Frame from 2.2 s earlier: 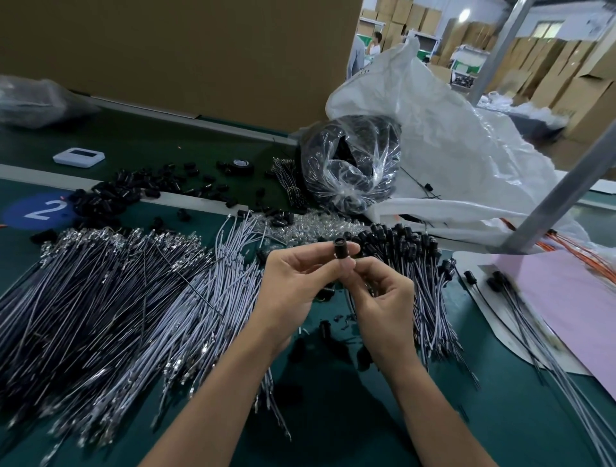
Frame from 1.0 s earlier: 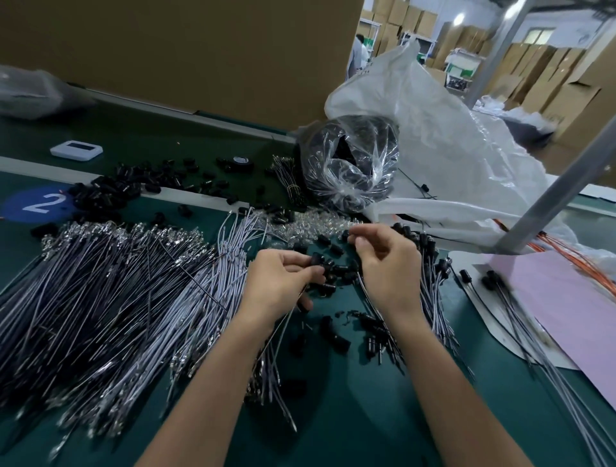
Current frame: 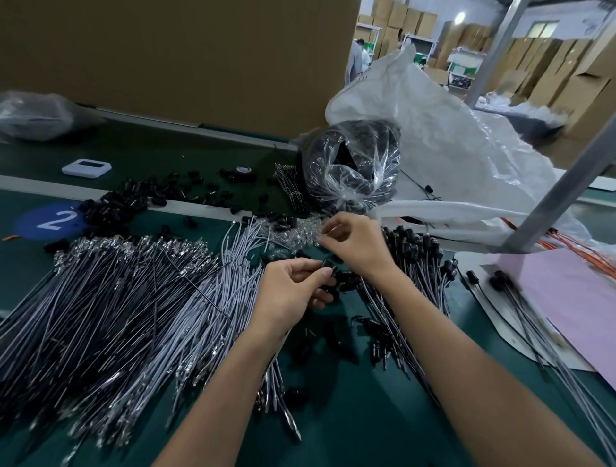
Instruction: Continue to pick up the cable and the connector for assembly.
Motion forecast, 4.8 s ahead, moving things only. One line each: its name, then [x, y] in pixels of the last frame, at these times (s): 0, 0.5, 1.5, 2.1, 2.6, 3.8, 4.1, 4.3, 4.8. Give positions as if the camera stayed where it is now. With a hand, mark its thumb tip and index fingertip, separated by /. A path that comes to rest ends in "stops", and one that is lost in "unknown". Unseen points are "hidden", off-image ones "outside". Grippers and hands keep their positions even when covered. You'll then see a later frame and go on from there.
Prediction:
black connector with two wires: [326, 270] [344, 271] [346, 283] [418, 269] hidden hidden hidden hidden hidden
grey wire with metal terminal: hidden hidden hidden hidden hidden [295, 295] [334, 260] stops
small clear LED bulb: [321, 234] [349, 262] [355, 278] hidden hidden hidden hidden hidden hidden
left hand: [331, 270]/[331, 266] [347, 278]/[346, 269] [347, 291]/[352, 275] [325, 236]/[341, 253] [255, 223]/[275, 234] [235, 257]/[234, 234] [186, 269]/[181, 262] [166, 292]/[161, 295] [185, 213]/[185, 209]
right hand: [320, 239]/[322, 232] [347, 256]/[352, 257] [354, 272]/[353, 277] [427, 230]/[410, 249] [427, 218]/[427, 227] [291, 293]/[293, 299] [327, 266]/[321, 259] [320, 269]/[315, 266] [325, 268]/[318, 264]

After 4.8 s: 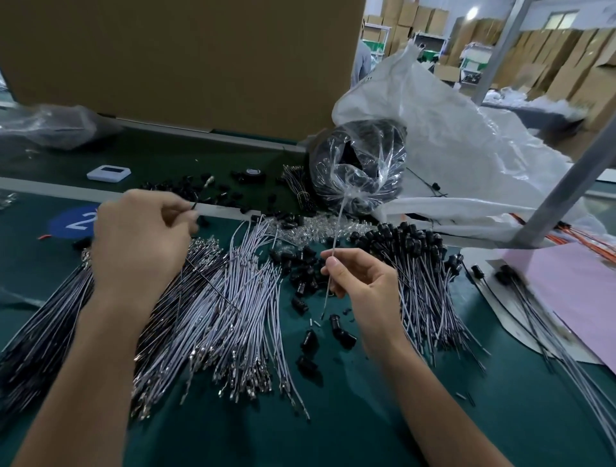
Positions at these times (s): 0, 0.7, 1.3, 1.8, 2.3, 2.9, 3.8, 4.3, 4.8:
grey wire with metal terminal: [333, 256] [335, 244] [351, 242] [342, 245] [357, 249] [382, 246] [359, 248] stops
black wire with metal terminal: [180, 226] [318, 258] [334, 244] [335, 249] [355, 255] [377, 248] [356, 253] [357, 256] [358, 258]
black plastic connector: hidden hidden hidden hidden hidden hidden [300, 231] [298, 233] [314, 245]
left hand: [197, 211]/[197, 207] [314, 231]/[314, 223] [346, 254]/[353, 253] [351, 267]/[358, 274] [350, 278]/[351, 271] [299, 252]/[316, 246] [305, 236]/[307, 223] [296, 238]/[303, 224] [314, 251]/[319, 234]
right hand: [327, 260]/[321, 257] [334, 254]/[328, 252] [349, 248]/[349, 240] [341, 253]/[335, 254] [355, 249]/[349, 250] [375, 244]/[375, 241] [359, 252]/[355, 250] stops

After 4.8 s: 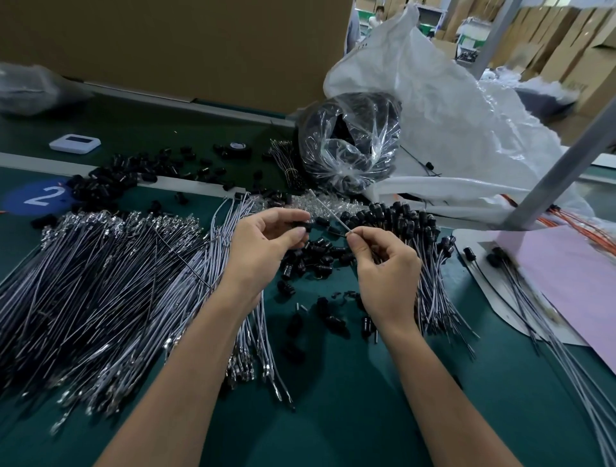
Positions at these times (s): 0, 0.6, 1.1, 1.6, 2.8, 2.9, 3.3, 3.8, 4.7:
grey wire with metal terminal: [351, 232] [339, 235] [327, 247] [327, 247] [289, 224] [275, 221] [350, 232] [349, 286] [337, 277]
black wire with metal terminal: [348, 240] [335, 242] [310, 245] [313, 244] [288, 226] [274, 222] [350, 234] [354, 287] [340, 284]
black plastic connector: [301, 225] [301, 222] [272, 212] [288, 220] [323, 249] [321, 249] [394, 217] [339, 235] [323, 233]
left hand: [302, 232]/[307, 214] [297, 221]/[298, 210] [264, 207]/[265, 194] [281, 213]/[282, 198] [262, 203]/[268, 199] [240, 200]/[244, 195] [284, 217]/[284, 203] [346, 245]/[344, 237] [322, 214]/[322, 205]
right hand: [351, 234]/[348, 231] [339, 240]/[336, 237] [328, 252]/[326, 251] [327, 250]/[325, 250] [316, 255]/[321, 245] [317, 255]/[322, 246] [390, 215]/[381, 213] [328, 246]/[337, 222] [321, 247]/[319, 245]

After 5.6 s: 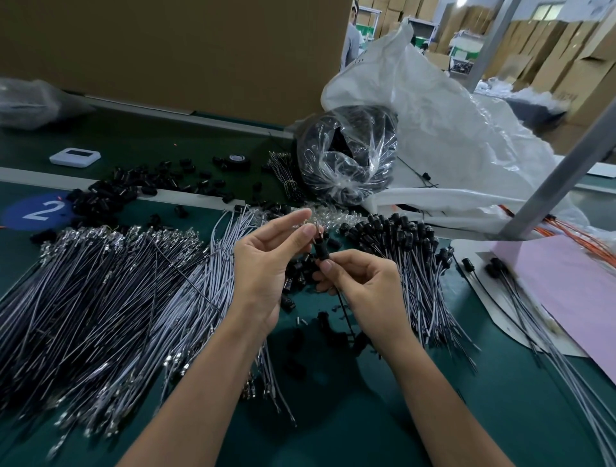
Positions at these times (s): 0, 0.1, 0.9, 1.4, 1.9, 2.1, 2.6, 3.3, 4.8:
grey wire with metal terminal: [337, 290] [337, 290] [339, 291] [342, 293] [346, 293] [352, 290] [351, 281] [352, 274] [269, 281]
black wire with metal terminal: [341, 299] [341, 299] [344, 299] [346, 298] [349, 298] [354, 295] [353, 285] [354, 278] [269, 283]
black plastic connector: [321, 248] [322, 249] [322, 252] [324, 251] [329, 251] [334, 243] [330, 233] [324, 226] [285, 231]
left hand: [317, 231]/[314, 217] [318, 232]/[317, 219] [323, 241]/[319, 230] [327, 242]/[321, 237] [328, 243]/[323, 240] [349, 260]/[347, 241] [343, 246]/[343, 228] [337, 238]/[339, 224] [288, 239]/[288, 238]
right hand: [320, 262]/[317, 259] [320, 262]/[317, 260] [323, 266]/[320, 258] [323, 264]/[319, 258] [326, 258]/[323, 254] [335, 256]/[329, 251] [330, 253]/[327, 258] [324, 259]/[322, 264] [326, 244]/[308, 230]

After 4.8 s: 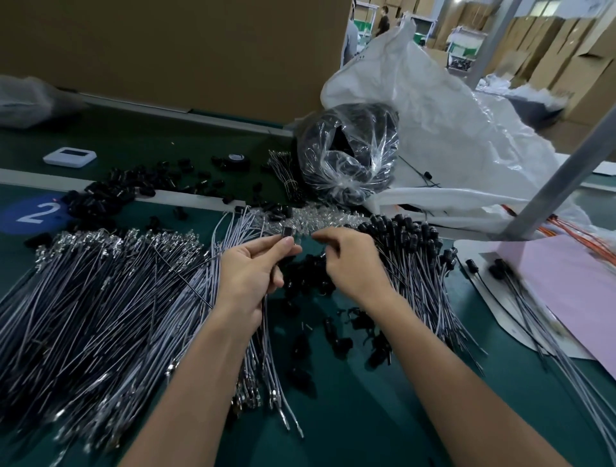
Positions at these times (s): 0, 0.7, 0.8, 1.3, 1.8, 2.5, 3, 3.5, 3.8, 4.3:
grey wire with metal terminal: [272, 285] hidden hidden hidden hidden hidden hidden [494, 291] [453, 302] hidden
black wire with metal terminal: [271, 287] hidden hidden hidden hidden hidden hidden [491, 294] [451, 304] hidden
black plastic connector: [288, 234] [304, 236] [313, 239] [332, 257] [333, 263] [335, 267] [353, 260] [480, 228] [432, 237] hidden
small clear LED bulb: hidden [312, 230] [326, 233] [339, 253] [341, 260] [344, 266] [359, 258] hidden hidden hidden
left hand: [292, 241]/[291, 240] [307, 245]/[306, 234] [314, 249]/[310, 235] [334, 267]/[337, 247] [332, 269]/[337, 249] [333, 274]/[339, 260] [350, 270]/[351, 261] [292, 219]/[297, 258] [289, 228]/[298, 260] [200, 179]/[175, 161]
right hand: [330, 246]/[311, 231] [314, 231]/[311, 227] [329, 238]/[326, 234] [343, 258]/[339, 249] [344, 265]/[340, 254] [348, 270]/[342, 262] [355, 256]/[350, 249] [486, 208]/[468, 215] [428, 243]/[434, 224] [241, 317]/[279, 323]

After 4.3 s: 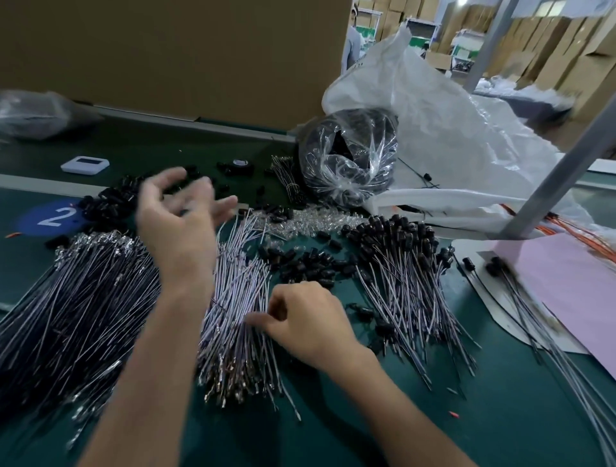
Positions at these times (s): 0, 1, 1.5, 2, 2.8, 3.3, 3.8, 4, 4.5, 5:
grey wire with metal terminal: hidden [328, 259] [321, 260] [319, 257] [349, 236] [344, 238] [341, 242] [340, 242] [354, 239] [352, 239]
black wire with metal terminal: hidden hidden hidden hidden [316, 266] [330, 246] [336, 246] [334, 244] [349, 239] [348, 238]
left hand: [204, 183]/[181, 166] [159, 255]/[164, 237] [177, 251]/[187, 254] [205, 237]/[227, 228] [311, 228]/[316, 223] [336, 249]/[337, 248] [345, 264]/[348, 257] [343, 264]/[348, 258] [344, 265]/[343, 258] [260, 258]/[279, 242]
right hand: [243, 311]/[279, 318] [325, 258]/[318, 256] [315, 262]/[310, 261] [313, 261]/[309, 261] [344, 239]/[337, 243] [339, 242]/[335, 239] [335, 245]/[333, 243] [335, 247]/[333, 246] [348, 241]/[347, 236] [347, 244]/[349, 234]

